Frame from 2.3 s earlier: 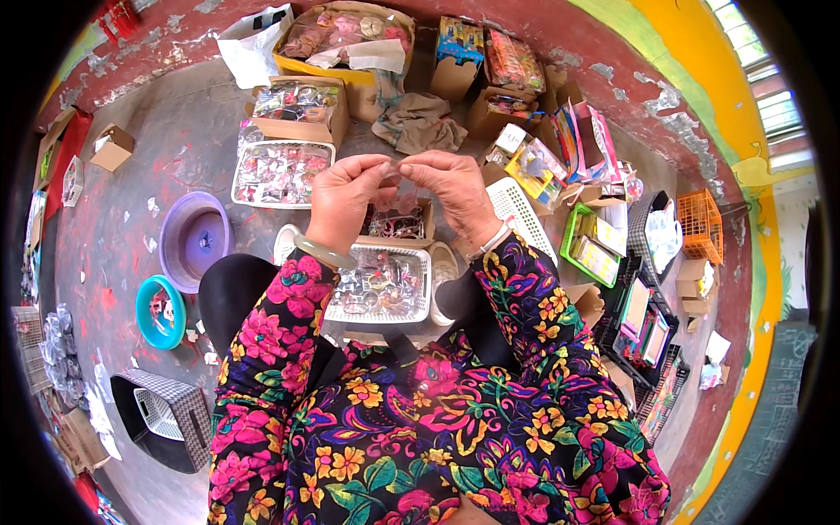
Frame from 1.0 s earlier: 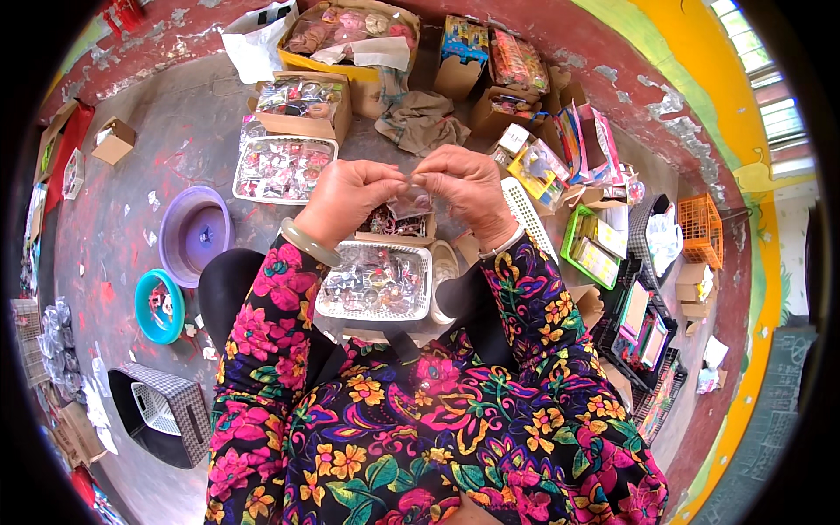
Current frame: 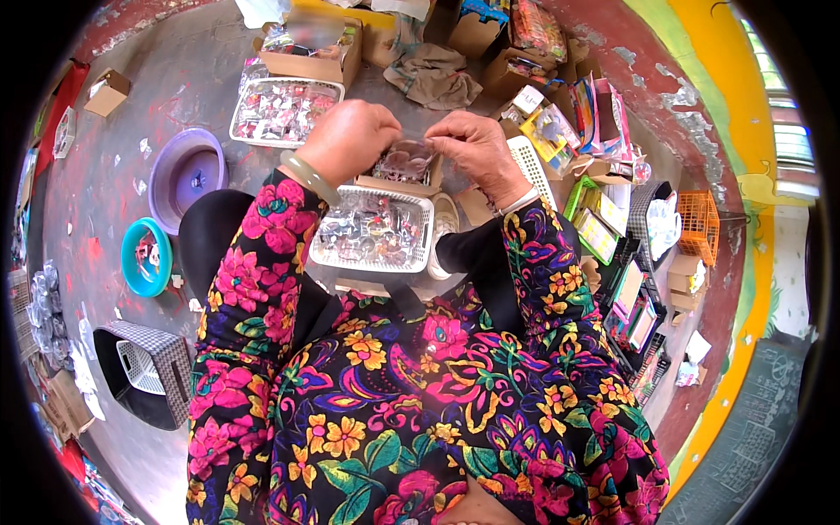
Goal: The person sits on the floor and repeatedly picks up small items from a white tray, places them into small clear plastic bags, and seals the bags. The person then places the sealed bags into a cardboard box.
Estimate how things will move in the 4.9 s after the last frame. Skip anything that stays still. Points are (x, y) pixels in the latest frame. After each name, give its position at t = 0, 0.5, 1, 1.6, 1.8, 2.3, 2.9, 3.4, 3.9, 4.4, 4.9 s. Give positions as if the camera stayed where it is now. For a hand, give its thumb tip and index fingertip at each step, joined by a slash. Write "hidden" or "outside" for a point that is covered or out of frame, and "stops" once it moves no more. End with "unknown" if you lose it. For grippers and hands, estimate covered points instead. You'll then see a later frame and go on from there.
small clear bag filled with trinkets: (408, 160) (385, 216) hidden hidden hidden hidden hidden hidden hidden hidden hidden
bundle of red-striped clear zip bags: hidden (525, 191) (525, 191) (525, 191) (525, 191) (525, 191) (514, 200) (524, 202) (435, 70) (401, 75) (401, 79)
left hand: (392, 132)/(388, 131) (368, 121)/(367, 121) (380, 120)/(377, 120) (371, 77)/(368, 92) (316, 52)/(328, 67) (338, 64)/(335, 88) (349, 76)/(347, 99) (367, 79)/(365, 102) (409, 82)/(417, 73) (393, 66)/(416, 61) (376, 63)/(397, 58)
right hand: (433, 143)/(431, 142) (397, 209)/(398, 207) (374, 256)/(380, 257) (371, 197)/(383, 204) (503, 119)/(499, 128) (535, 206)/(539, 203) (523, 209)/(525, 208) (527, 210)/(530, 212) (454, 100)/(456, 100) (438, 99)/(425, 114) (440, 103)/(427, 114)

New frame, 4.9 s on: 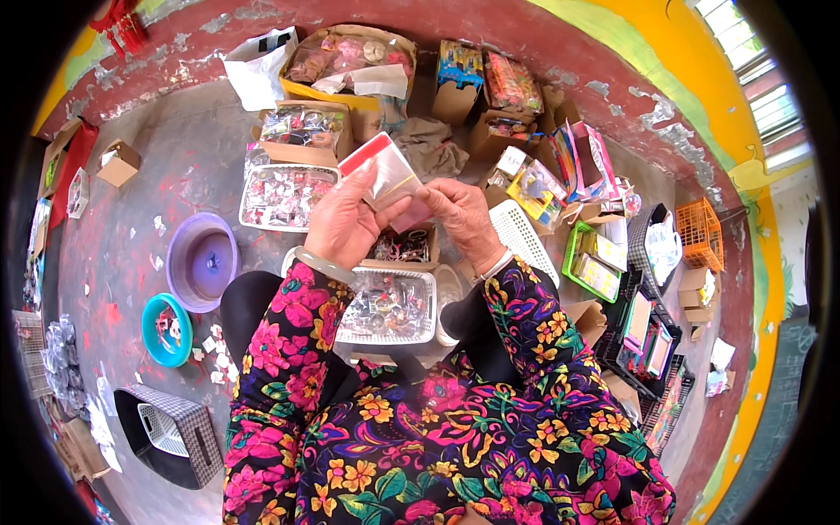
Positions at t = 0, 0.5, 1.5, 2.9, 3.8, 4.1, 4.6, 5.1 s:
bundle of red-striped clear zip bags: (387, 181) (388, 190) (409, 193) (381, 189) (420, 220) (416, 210) stops
left hand: (366, 163)/(383, 155) (377, 177)/(392, 168) (401, 192)/(413, 181) (355, 173)/(365, 166) (416, 216)/(420, 200) (403, 197)/(414, 194) stops
right hand: (424, 192)/(415, 202) (423, 181)/(418, 182) (411, 185)/(418, 190) (419, 189)/(418, 191) (429, 208)/(425, 199) (433, 185)/(440, 188) stops

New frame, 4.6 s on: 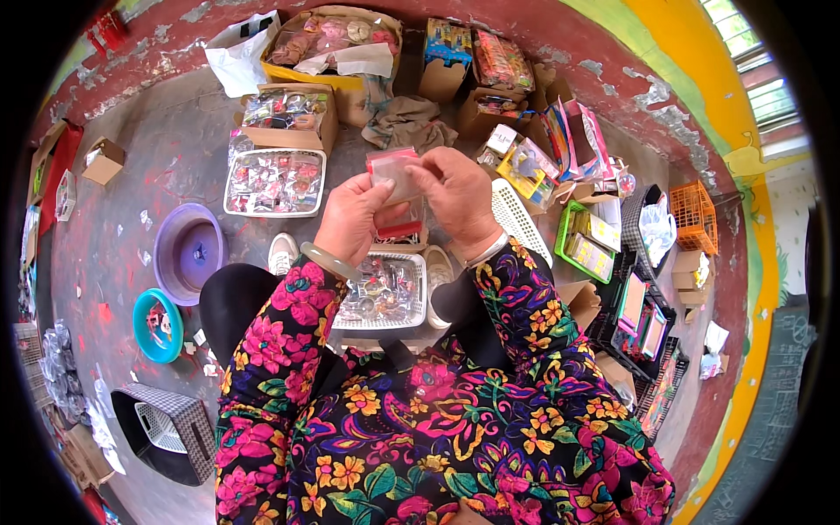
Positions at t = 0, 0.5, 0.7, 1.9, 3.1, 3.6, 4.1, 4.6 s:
bundle of red-striped clear zip bags: (396, 192) (396, 193) (396, 194) (392, 194) (400, 205) (399, 178) (464, 162) (519, 237)
left hand: (385, 180)/(398, 176) (384, 184)/(397, 177) (385, 182)/(398, 175) (378, 175)/(393, 173) (390, 188)/(402, 188) (383, 172)/(397, 156) (407, 196)/(404, 157) (410, 204)/(413, 192)
right hand: (417, 168)/(424, 168) (415, 175)/(422, 173) (416, 173)/(421, 165) (413, 178)/(408, 175) (449, 139)/(443, 140) (421, 179)/(417, 170) (485, 173)/(486, 161) (526, 233)/(529, 228)

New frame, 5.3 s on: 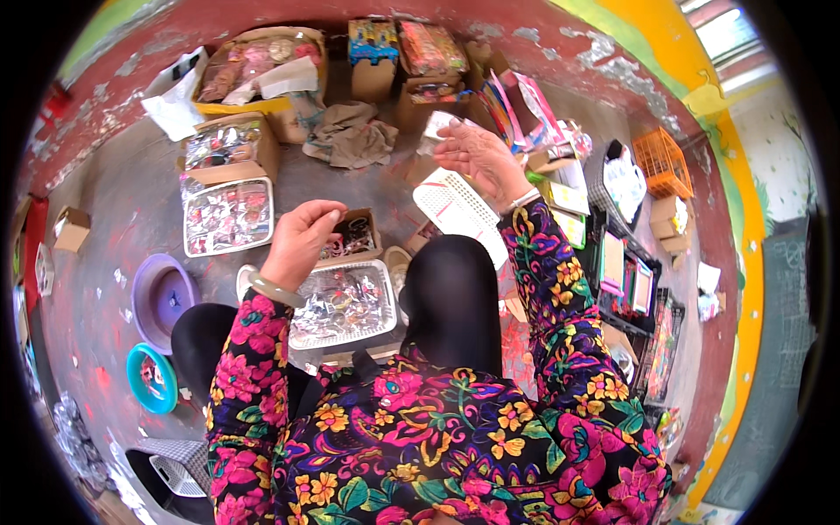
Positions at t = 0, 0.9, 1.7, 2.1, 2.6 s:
left hand: (335, 212)/(343, 207) (311, 216)/(312, 219) (309, 209)/(312, 205) (314, 209)/(317, 211) (319, 212)/(324, 209)
right hand: (459, 126)/(445, 137) (343, 187)/(334, 149) (328, 198)/(327, 200) (332, 200)/(329, 201) (335, 205)/(335, 201)

